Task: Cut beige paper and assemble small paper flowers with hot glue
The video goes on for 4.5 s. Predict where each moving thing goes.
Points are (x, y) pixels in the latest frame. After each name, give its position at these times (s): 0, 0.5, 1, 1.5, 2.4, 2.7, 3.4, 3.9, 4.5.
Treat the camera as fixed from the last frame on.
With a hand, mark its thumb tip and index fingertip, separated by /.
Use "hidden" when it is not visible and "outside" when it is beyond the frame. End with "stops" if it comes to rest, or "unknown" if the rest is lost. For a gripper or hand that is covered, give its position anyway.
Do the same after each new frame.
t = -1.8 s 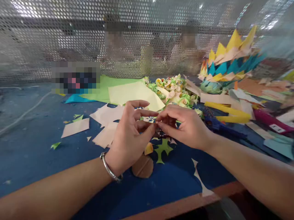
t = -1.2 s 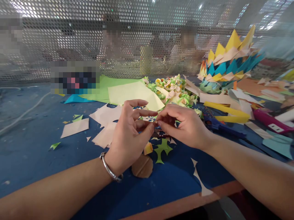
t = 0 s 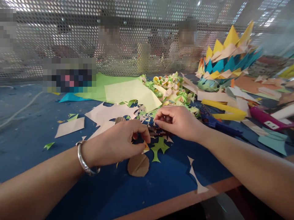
small yellow and beige paper flower: (146, 147) (148, 124) (147, 121) (147, 125) (151, 125) (151, 123) (153, 124) (157, 124) (154, 127)
left hand: (143, 146)/(149, 147) (149, 124)/(144, 125) (146, 123)/(140, 124) (153, 126)/(150, 124) (154, 124)/(153, 124) (153, 123)/(148, 123) (155, 125)/(149, 123) (157, 129)/(154, 123) (153, 125)/(153, 126)

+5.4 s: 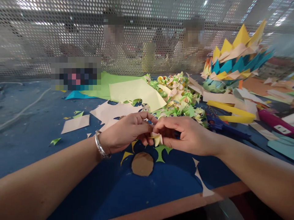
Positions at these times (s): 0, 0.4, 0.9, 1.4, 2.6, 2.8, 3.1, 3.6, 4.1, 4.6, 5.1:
small yellow and beige paper flower: (157, 139) (161, 125) (163, 123) (162, 124) (159, 126) (158, 126) (158, 127) (158, 127) (159, 129) stops
left hand: (159, 131)/(159, 127) (152, 118)/(150, 116) (154, 125)/(161, 125) (158, 128)/(159, 125) (158, 128)/(157, 127) (159, 127)/(156, 127) (158, 128)/(155, 127) (158, 128)/(155, 128) (156, 132)/(156, 134) (152, 130)/(158, 133) (159, 129)/(157, 132)
right hand: (162, 142)/(157, 139) (163, 128)/(161, 125) (165, 127)/(162, 123) (163, 127)/(162, 124) (161, 129)/(158, 125) (161, 129)/(158, 126) (160, 131)/(159, 128) (159, 130)/(159, 130) (161, 131)/(161, 132) (162, 128)/(160, 131) (163, 131)/(162, 133)

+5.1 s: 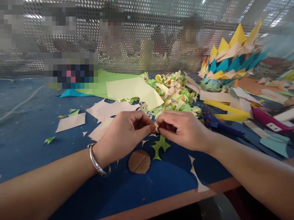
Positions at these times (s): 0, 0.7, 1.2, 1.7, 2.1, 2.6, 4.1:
small yellow and beige paper flower: (156, 128) (155, 127) (155, 128) (155, 128) (149, 118) (148, 114) (153, 120)
blue hot glue gun: (221, 123) (221, 123) (221, 123) (221, 123) (221, 123) (221, 123) (239, 126)
left hand: (156, 128)/(154, 130) (153, 127)/(155, 128) (151, 129)/(155, 131) (148, 131)/(153, 133) (146, 118)/(145, 119) (145, 114)/(142, 115) (148, 123)/(148, 124)
right hand: (160, 129)/(159, 131) (159, 128)/(159, 130) (159, 127)/(158, 132) (160, 127)/(157, 131) (212, 110)/(209, 110) (220, 128)/(220, 119) (216, 134)/(217, 146)

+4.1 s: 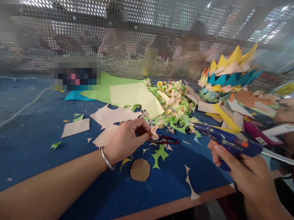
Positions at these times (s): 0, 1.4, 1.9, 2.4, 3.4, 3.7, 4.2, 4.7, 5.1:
small yellow and beige paper flower: (154, 132) (158, 139) (158, 139) (159, 141) (153, 128) (151, 126) (150, 125) stops
blue hot glue gun: (230, 143) (198, 157) (198, 156) (199, 158) (217, 130) (207, 135) stops
left hand: (150, 134)/(150, 135) (152, 140)/(155, 143) (152, 140)/(156, 143) (153, 141)/(156, 144) (149, 128)/(148, 129) (148, 125)/(146, 127) (146, 125)/(145, 126) stops
right hand: (210, 148)/(210, 159) (189, 162)/(184, 156) (189, 162)/(185, 158) (191, 164)/(188, 163) (212, 130)/(214, 127) (212, 136)/(209, 129) (161, 135)/(160, 136) (157, 134)/(157, 136) (159, 131)/(158, 133)

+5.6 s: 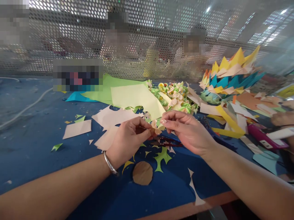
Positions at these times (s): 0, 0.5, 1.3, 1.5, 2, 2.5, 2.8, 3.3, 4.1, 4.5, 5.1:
small yellow and beige paper flower: (157, 128) (155, 127) (141, 115) (143, 116) (143, 116) (147, 122) (151, 127) (156, 132) stops
left hand: (156, 131)/(151, 132) (155, 129)/(148, 130) (142, 117)/(136, 117) (142, 117)/(137, 118) (144, 119)/(138, 119) (148, 124)/(143, 123) (149, 130)/(147, 127) (155, 134)/(151, 132) (157, 137)/(151, 138) (156, 136)/(151, 138) (157, 133)/(150, 136)
right hand: (163, 124)/(163, 122) (159, 124)/(161, 125) (156, 139)/(156, 141) (155, 140)/(152, 142) (148, 148)/(148, 150) (160, 136)/(160, 139) (165, 131)/(163, 132) (166, 126)/(166, 127) (164, 126)/(163, 128) (162, 127)/(161, 129) (162, 129)/(163, 127)

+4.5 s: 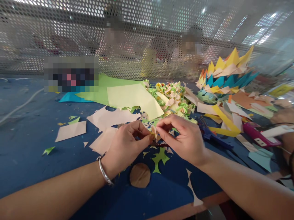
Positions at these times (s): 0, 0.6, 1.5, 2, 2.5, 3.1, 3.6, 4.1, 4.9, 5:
small yellow and beige paper flower: (154, 133) (154, 132) (155, 131) (152, 125) (150, 123) (170, 110) hidden hidden hidden hidden
left hand: (154, 137)/(148, 139) (154, 134)/(148, 137) (155, 134)/(148, 136) (151, 128)/(144, 130) (150, 125)/(146, 129) (169, 111)/(167, 109) (154, 130)/(157, 127) (149, 132)/(154, 136) (132, 144)/(135, 145) (130, 141)/(133, 141)
right hand: (159, 128)/(158, 130) (159, 129)/(160, 127) (162, 128)/(162, 124) (160, 129)/(159, 127) (156, 146)/(157, 149) (155, 164)/(158, 162) (163, 142)/(162, 144) (171, 121)/(171, 124) (163, 132)/(164, 134) (161, 133)/(163, 134)

